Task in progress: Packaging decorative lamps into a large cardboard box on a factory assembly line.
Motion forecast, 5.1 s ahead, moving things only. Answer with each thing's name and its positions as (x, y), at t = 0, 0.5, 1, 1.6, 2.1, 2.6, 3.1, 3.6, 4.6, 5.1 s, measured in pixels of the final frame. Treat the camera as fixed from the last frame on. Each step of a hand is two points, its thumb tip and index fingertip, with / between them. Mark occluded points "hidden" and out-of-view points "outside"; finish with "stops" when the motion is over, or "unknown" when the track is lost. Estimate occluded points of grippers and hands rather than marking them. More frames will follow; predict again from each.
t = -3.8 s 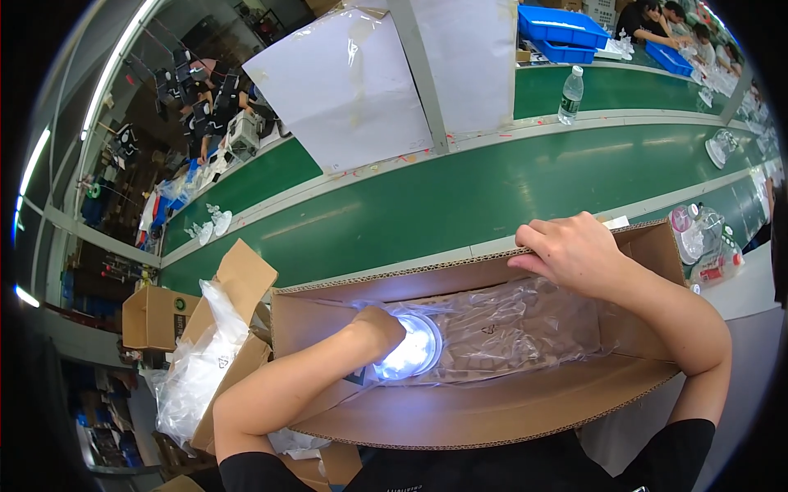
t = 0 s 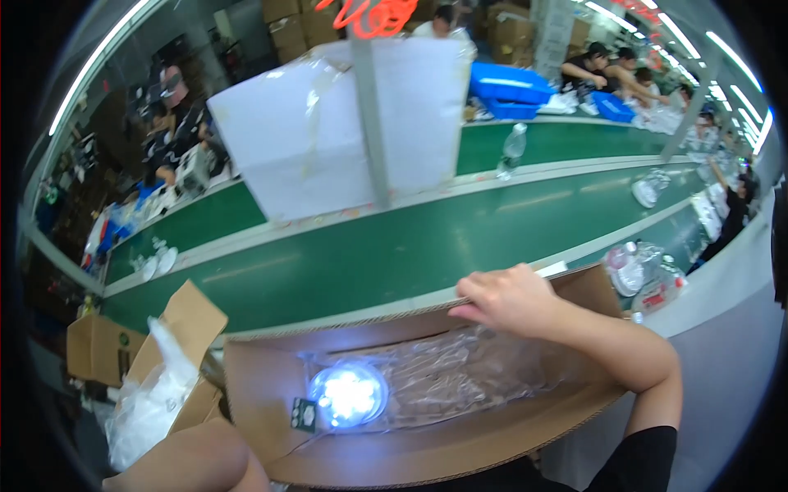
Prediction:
right hand: (454, 314)/(476, 297) (448, 313)/(470, 294) (437, 310)/(457, 291) stops

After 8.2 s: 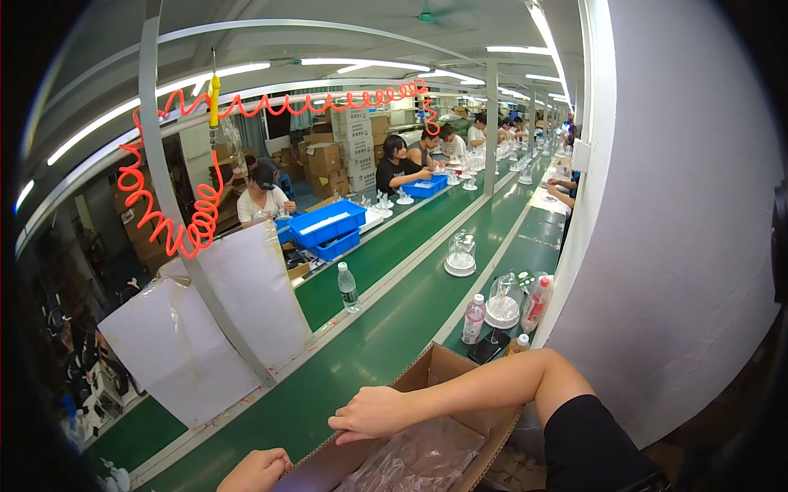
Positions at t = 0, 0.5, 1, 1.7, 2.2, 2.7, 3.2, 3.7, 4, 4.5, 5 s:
left hand: (281, 460)/(282, 469) (283, 462)/(287, 468) (282, 463)/(286, 469) (284, 463)/(288, 471) (284, 464)/(287, 472) (282, 462)/(287, 470) (282, 464)/(286, 471) outside outside outside unknown
right hand: (341, 444)/(350, 422) (342, 445)/(350, 422) (342, 445)/(351, 423) (343, 445)/(352, 423) (343, 446)/(352, 424) (341, 445)/(350, 423) (341, 447)/(351, 425) (348, 441)/(357, 421) (350, 439)/(358, 420) (347, 430)/(352, 415) (356, 431)/(360, 416)

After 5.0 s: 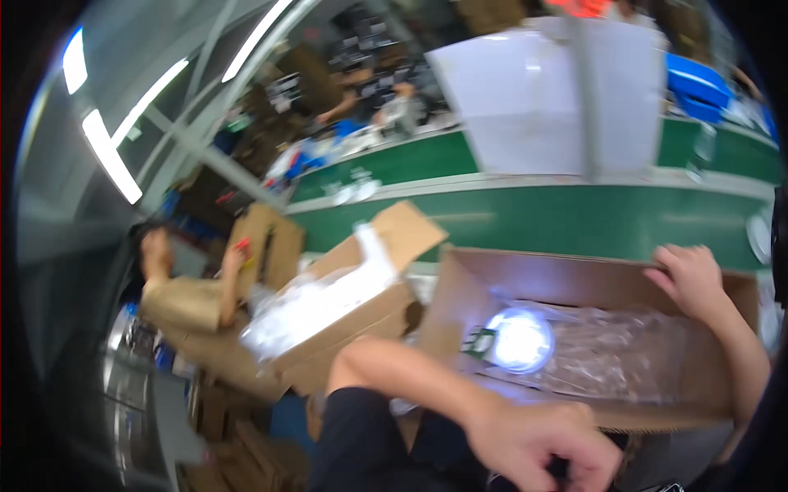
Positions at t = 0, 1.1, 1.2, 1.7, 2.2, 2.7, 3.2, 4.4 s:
left hand: outside (580, 282)/(574, 269) (582, 239)/(563, 231) (599, 243)/(569, 242) (595, 245)/(583, 250) (595, 235)/(595, 240) (598, 237)/(598, 235) (598, 248)/(585, 239)
right hand: (651, 275)/(665, 267) (646, 273)/(664, 266) (644, 275)/(663, 267) (646, 276)/(665, 268) (640, 283)/(657, 273) (667, 261)/(672, 255) (673, 258)/(676, 249) (655, 274)/(665, 264)

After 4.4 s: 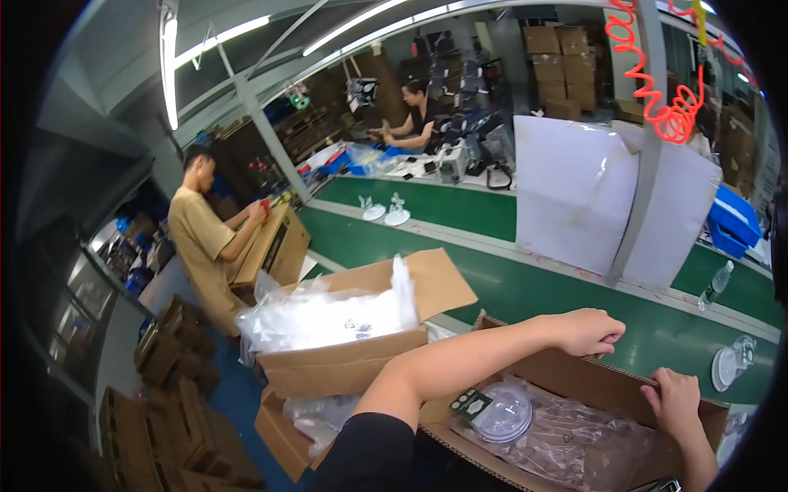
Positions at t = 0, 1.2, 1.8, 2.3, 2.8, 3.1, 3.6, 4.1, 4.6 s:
left hand: (609, 353)/(600, 343) (600, 351)/(581, 338) (600, 352)/(584, 338) (610, 358)/(592, 345) (614, 356)/(598, 344) (610, 356)/(596, 345) (610, 356)/(595, 345) (613, 360)/(599, 348) (604, 359)/(586, 346)
right hand: (647, 388)/(658, 382) (631, 388)/(650, 384) (634, 388)/(651, 384) (638, 394)/(655, 391) (647, 394)/(659, 386) (645, 392)/(658, 384) (645, 392)/(658, 384) (644, 395)/(658, 388) (694, 341)/(700, 328)

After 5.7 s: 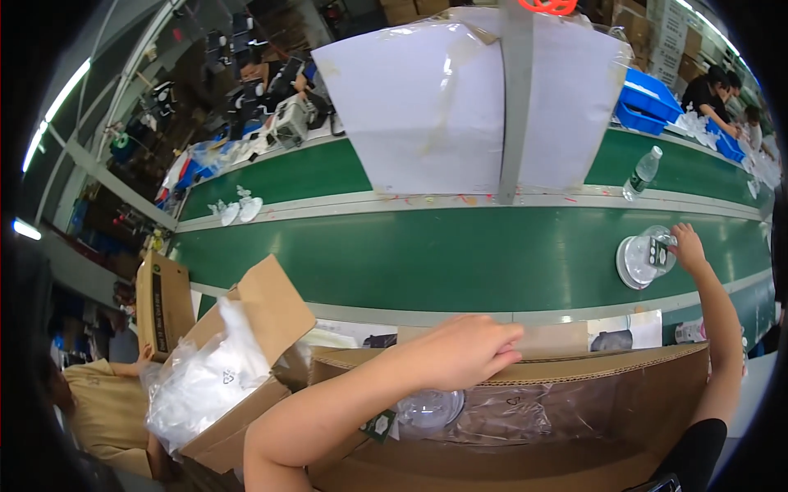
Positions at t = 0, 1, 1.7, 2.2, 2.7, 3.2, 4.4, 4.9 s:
clear dome lamp with white base and green tag: (646, 257) (653, 240) (679, 324) (656, 394) (659, 460) (570, 463) (502, 418) (506, 412)
left hand: (522, 354)/(493, 346) (524, 336)/(519, 232) (533, 359)/(551, 382) (527, 456)/(547, 460) outside (511, 341)/(518, 338) (523, 342)/(516, 336) (530, 347)/(519, 338)
right hand: (672, 250)/(673, 234) (739, 122)/(708, 120) unknown

